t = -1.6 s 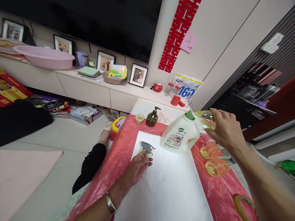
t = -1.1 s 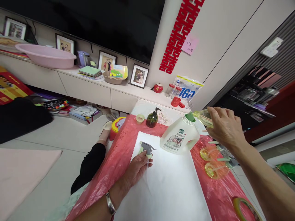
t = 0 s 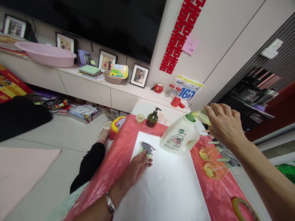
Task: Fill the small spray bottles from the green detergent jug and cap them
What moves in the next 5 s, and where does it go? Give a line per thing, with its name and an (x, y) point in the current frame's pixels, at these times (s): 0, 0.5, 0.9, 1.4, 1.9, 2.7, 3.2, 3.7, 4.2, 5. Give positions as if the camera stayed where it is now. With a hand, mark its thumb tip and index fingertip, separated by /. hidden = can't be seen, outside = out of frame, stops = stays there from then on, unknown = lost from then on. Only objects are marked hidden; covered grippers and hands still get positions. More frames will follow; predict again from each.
round yellow spray bottle: (204, 115) (204, 114) (204, 112) (204, 111) (205, 110) (214, 133) (171, 194) (162, 195) (157, 196) (157, 198)
gray and green spray head: (147, 149) (147, 148) (147, 148) (147, 148) (147, 148) (146, 148) (133, 142) (135, 144) (147, 159) (148, 161)
left hand: (150, 156)/(151, 152) (149, 157)/(151, 153) (149, 156)/(151, 152) (150, 156)/(151, 152) (150, 156)/(151, 152) (150, 156)/(149, 152) (138, 147)/(138, 145) (142, 152)/(140, 147) (152, 173)/(152, 162) (153, 175)/(154, 165)
right hand: (214, 121)/(206, 108) (215, 118)/(206, 107) (216, 117)/(205, 106) (215, 112)/(204, 104) (214, 110)/(204, 104) (206, 138)/(214, 123) (175, 203)/(175, 179) (163, 206)/(166, 177) (153, 203)/(163, 176) (154, 206)/(164, 179)

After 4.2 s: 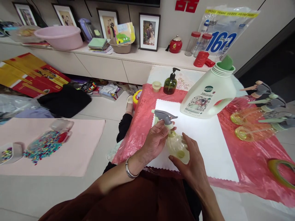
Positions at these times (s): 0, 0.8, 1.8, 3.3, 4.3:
round yellow spray bottle: (177, 147) (177, 149) (176, 151) (176, 154) (174, 154)
gray and green spray head: (165, 118) (167, 120) (170, 121) (178, 123) (176, 123)
left hand: (171, 128)/(171, 121) (171, 131)/(173, 124) (177, 133)/(175, 127) stops
right hand: (174, 152)/(183, 134) (175, 154)/(184, 136) (175, 156)/(183, 138) (181, 159)/(179, 139) (182, 158)/(177, 139)

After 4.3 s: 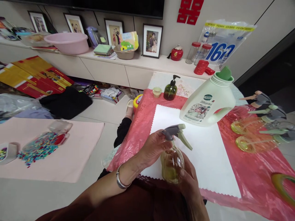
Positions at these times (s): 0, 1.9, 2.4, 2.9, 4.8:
round yellow spray bottle: (172, 164) (170, 99) stops
gray and green spray head: (174, 132) (177, 86) stops
gray and green spray head: (282, 132) (282, 132) (282, 132) (285, 133) (182, 144)
left hand: (175, 144)/(174, 136) (170, 100)/(168, 92) (165, 128)/(167, 122) (164, 139)/(168, 134) (195, 164)/(185, 147)

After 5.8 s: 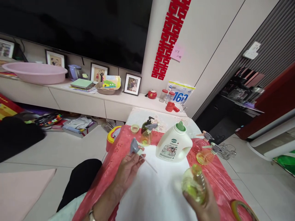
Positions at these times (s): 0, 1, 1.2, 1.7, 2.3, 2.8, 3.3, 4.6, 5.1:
ribbed yellow spray bottle: (174, 173) (196, 127) (196, 127) (195, 124) (195, 122) (194, 120) (195, 121) (170, 192) (162, 195)
gray and green spray head: (136, 148) (140, 161) (140, 161) (140, 161) (140, 161) (140, 161) (140, 162) (136, 157) (147, 168)
left hand: (139, 153)/(139, 151) (143, 169)/(145, 164) (143, 169)/(145, 164) (143, 169)/(145, 164) (143, 169)/(145, 164) (143, 169)/(145, 164) (143, 169)/(145, 164) (138, 161)/(138, 157) (151, 179)/(150, 169)

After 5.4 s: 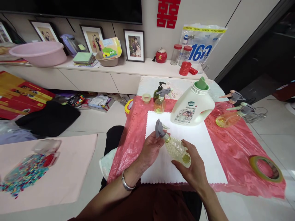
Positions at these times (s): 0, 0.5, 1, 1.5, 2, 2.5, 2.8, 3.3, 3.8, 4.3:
ribbed yellow spray bottle: (177, 152) (176, 155) (174, 156) (176, 153) (174, 160) (172, 163) (172, 161) (173, 161) (173, 163) (174, 166)
gray and green spray head: (161, 130) (162, 130) (160, 129) (157, 131) (160, 131) (162, 130) (162, 131) (163, 132) (165, 132) (166, 133)
left hand: (166, 140)/(165, 132) (164, 140)/(166, 133) (163, 140)/(165, 133) (164, 141)/(162, 132) (163, 143)/(164, 134) (163, 143)/(163, 134) (164, 142)/(166, 134) (165, 145)/(167, 137) (167, 146)/(167, 138) (168, 149)/(169, 139)
right hand: (175, 157)/(182, 141) (176, 161)/(180, 144) (176, 162)/(176, 145) (174, 160)/(182, 144) (179, 166)/(176, 147) (182, 164)/(170, 149) (182, 163)/(169, 147) (183, 165)/(171, 148) (185, 166)/(172, 147) (186, 166)/(174, 152)

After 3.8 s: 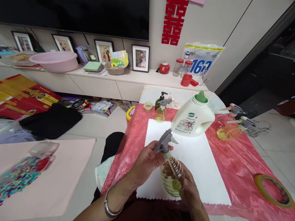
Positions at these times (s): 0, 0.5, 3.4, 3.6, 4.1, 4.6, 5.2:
ribbed yellow spray bottle: (172, 176) (173, 180) (160, 123) stops
gray and green spray head: (165, 142) (165, 144) (166, 111) stops
ribbed yellow spray bottle: (229, 132) (229, 132) (226, 140) (212, 158) (180, 190) (177, 194) (175, 184)
gray and green spray head: (246, 123) (246, 123) (252, 128) (240, 142) (198, 164) (197, 174) (177, 161)
left hand: (166, 157)/(167, 148) (167, 160)/(169, 150) (154, 146)/(155, 138) (160, 147)/(162, 141) (187, 171)/(193, 164) (181, 181)/(184, 166) (182, 176)/(180, 162)
right hand: (184, 180)/(172, 159) (185, 181)/(173, 164) (221, 142)/(230, 137) (212, 164)/(211, 147) (197, 216)/(175, 172) (191, 218)/(174, 174) (185, 204)/(172, 164)

